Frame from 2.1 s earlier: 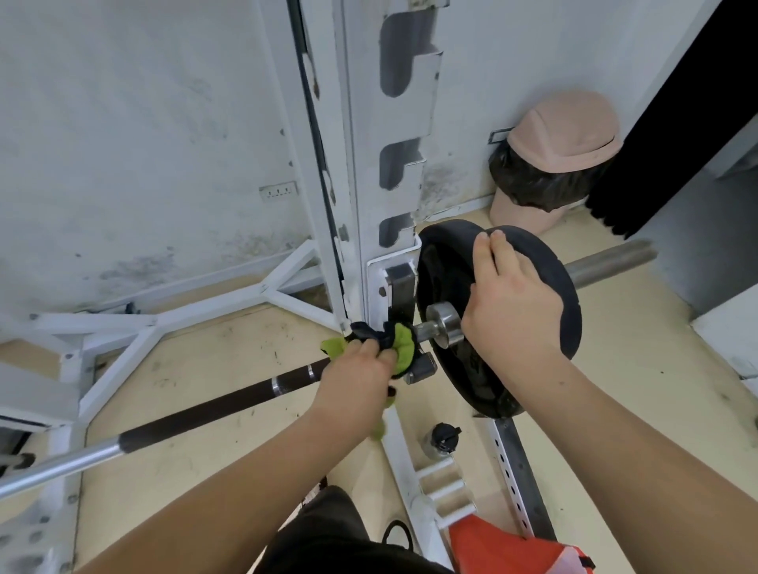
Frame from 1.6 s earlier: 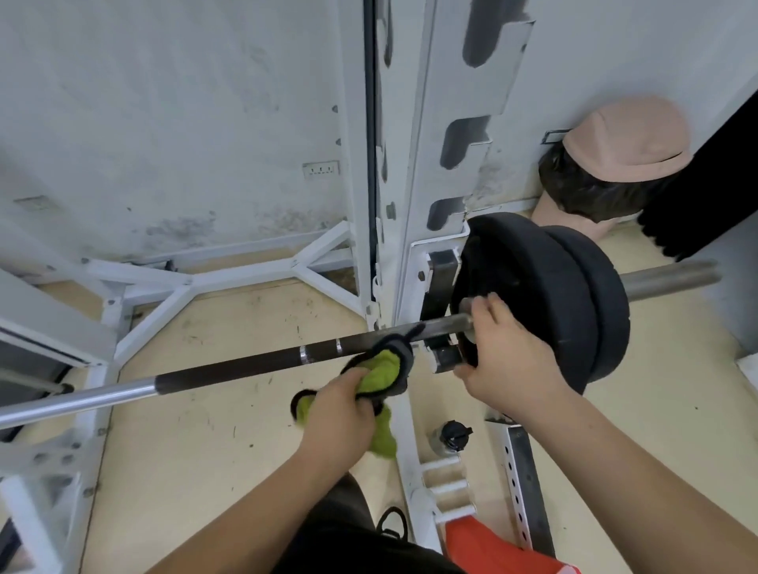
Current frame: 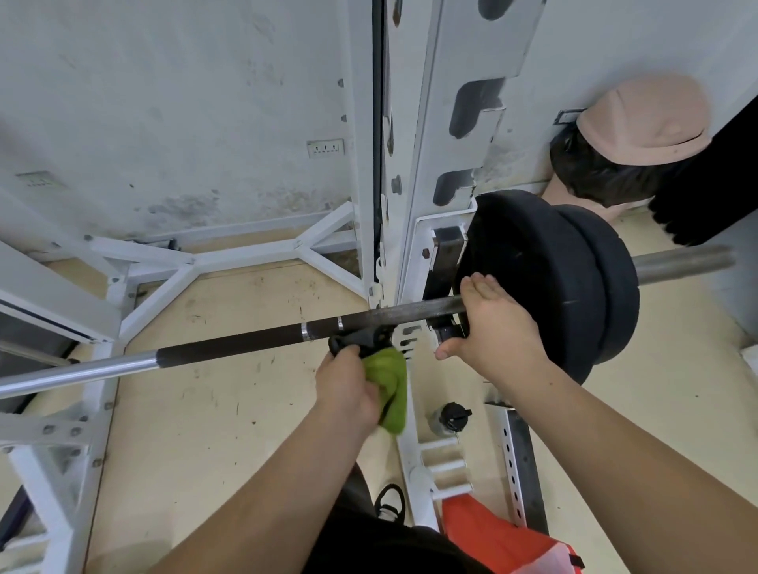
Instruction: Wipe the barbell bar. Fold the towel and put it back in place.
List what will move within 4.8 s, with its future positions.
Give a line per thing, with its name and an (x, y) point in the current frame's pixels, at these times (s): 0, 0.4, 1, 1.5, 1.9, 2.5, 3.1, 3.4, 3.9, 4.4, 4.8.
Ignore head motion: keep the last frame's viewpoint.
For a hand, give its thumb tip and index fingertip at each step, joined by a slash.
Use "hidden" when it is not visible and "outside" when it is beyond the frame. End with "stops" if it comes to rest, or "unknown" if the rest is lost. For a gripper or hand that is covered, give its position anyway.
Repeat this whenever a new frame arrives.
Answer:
green and grey towel: (381, 376) (386, 368) (375, 355) (380, 349) (436, 290) (381, 362) (367, 353) (290, 439) outside outside outside
left hand: (372, 353)/(376, 338) (375, 345)/(376, 327) (392, 351)/(395, 337) (380, 352)/(389, 339) (421, 322)/(444, 294) (349, 365)/(364, 338) (382, 371)/(384, 351) (275, 405)/(283, 389) outside outside outside
right hand: (429, 348)/(465, 271) (429, 348)/(466, 272) (429, 348)/(467, 275) (430, 347)/(467, 275) (482, 347)/(471, 288) (448, 344)/(472, 281) (391, 360)/(378, 330) (315, 403)/(301, 404) outside outside outside

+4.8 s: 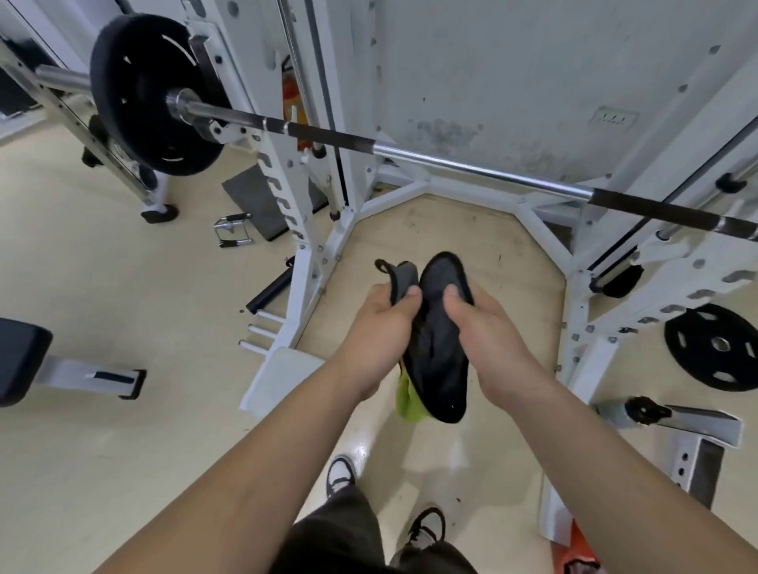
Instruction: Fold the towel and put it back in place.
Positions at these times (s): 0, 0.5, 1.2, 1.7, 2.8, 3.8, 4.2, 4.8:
green and grey towel: (432, 337) (270, 332) (195, 327) (251, 294) (250, 341) (270, 364) (282, 388) (277, 397)
left hand: (413, 290)/(425, 289) (268, 274)/(292, 299) (208, 283)/(222, 269) (206, 235)/(190, 238) (224, 305)/(224, 305) (244, 334)/(243, 337) (265, 344)/(263, 345) (247, 377)/(249, 380)
right hand: (440, 288)/(424, 276) (278, 287)/(266, 279) (225, 287)/(212, 284) (307, 346)/(300, 340) (294, 363)/(305, 362) (314, 362)/(313, 366) (321, 367)/(319, 369) (306, 405)/(303, 406)

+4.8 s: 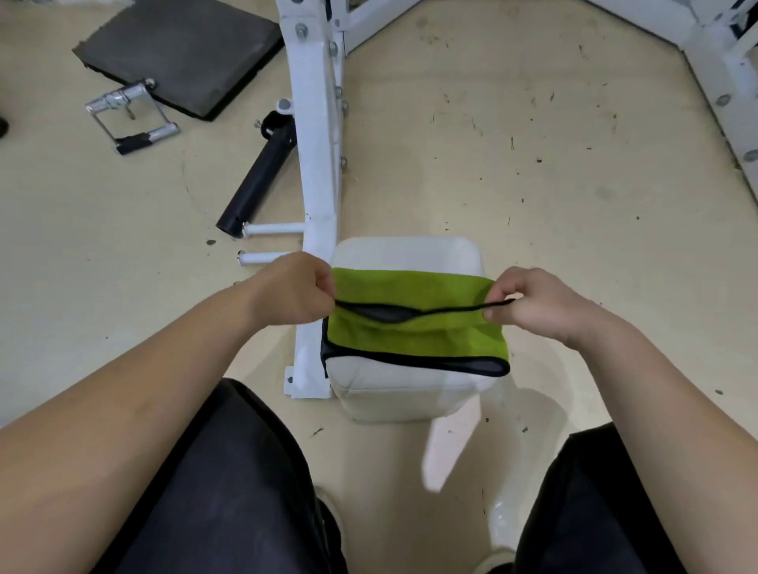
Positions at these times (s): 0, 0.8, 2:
green and grey towel: (415, 320) (416, 318) (431, 309)
left hand: (319, 303)/(327, 308) (344, 288)/(331, 293) (417, 275)/(417, 262)
right hand: (488, 314)/(487, 315) (478, 310)/(497, 304) (456, 279)/(471, 264)

